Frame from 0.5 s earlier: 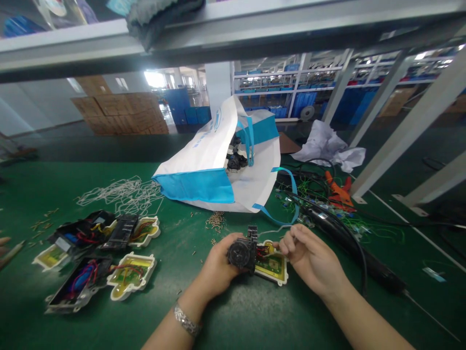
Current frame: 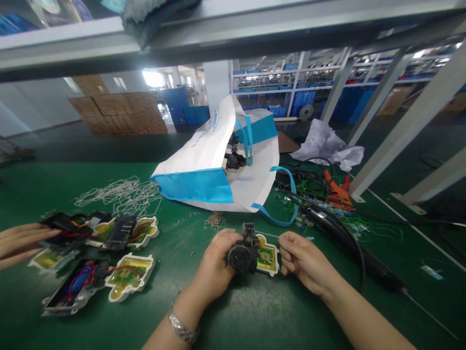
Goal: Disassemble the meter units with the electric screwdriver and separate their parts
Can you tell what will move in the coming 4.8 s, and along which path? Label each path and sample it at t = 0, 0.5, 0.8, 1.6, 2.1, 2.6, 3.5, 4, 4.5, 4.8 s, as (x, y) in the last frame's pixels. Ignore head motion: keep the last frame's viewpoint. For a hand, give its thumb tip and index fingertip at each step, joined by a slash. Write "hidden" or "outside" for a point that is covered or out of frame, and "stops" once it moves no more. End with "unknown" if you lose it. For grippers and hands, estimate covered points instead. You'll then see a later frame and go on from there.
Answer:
black and white meter unit: (253, 256) (250, 242) (251, 237) (258, 251) (259, 248) (262, 245) (268, 272) (247, 236) (176, 234) (164, 242)
thin white rubber gasket: (269, 235) hidden hidden (276, 291) (277, 283) (274, 239) (188, 262) hidden hidden hidden
left hand: (238, 255)/(247, 243) (226, 238)/(226, 229) (266, 273)/(273, 268) (264, 295)/(255, 274) (262, 277)/(256, 277) (257, 260)/(254, 261) (262, 267)/(261, 264) (245, 256)/(240, 257) (179, 250)/(178, 254) (159, 264)/(155, 268)
right hand: (278, 237)/(284, 243) (272, 247)/(268, 242) (270, 254)/(265, 247) (280, 266)/(283, 260) (282, 254)/(286, 253) (288, 238)/(291, 239) (208, 247)/(197, 259) (232, 177)/(232, 158) unknown

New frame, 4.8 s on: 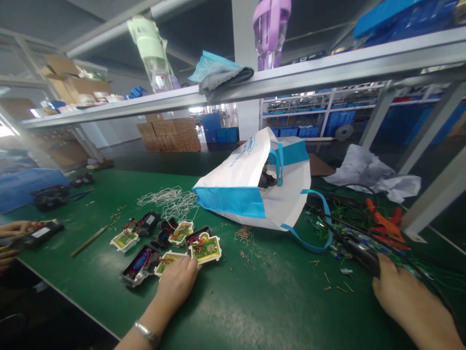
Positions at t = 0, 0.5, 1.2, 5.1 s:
black and white meter unit: (203, 245) (187, 231) stops
left hand: (198, 264)/(193, 267) (178, 245)/(174, 232) (258, 282)/(240, 248) (298, 320)/(288, 276)

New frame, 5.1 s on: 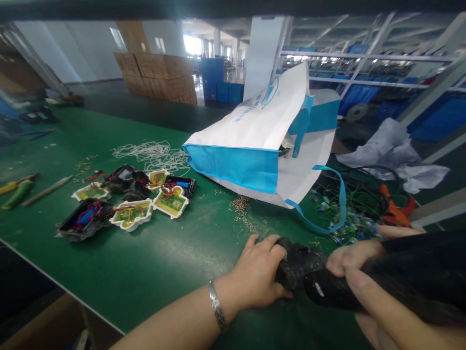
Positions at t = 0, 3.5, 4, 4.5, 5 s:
black electric screwdriver: hidden (358, 197) (400, 228) (430, 250) outside
black and white meter unit: (295, 264) (298, 260) (299, 263) (288, 242) (295, 248)
left hand: (292, 302)/(289, 258) (300, 294)/(289, 257) (301, 295)/(291, 252) (283, 251)/(275, 239) (296, 257)/(280, 238)

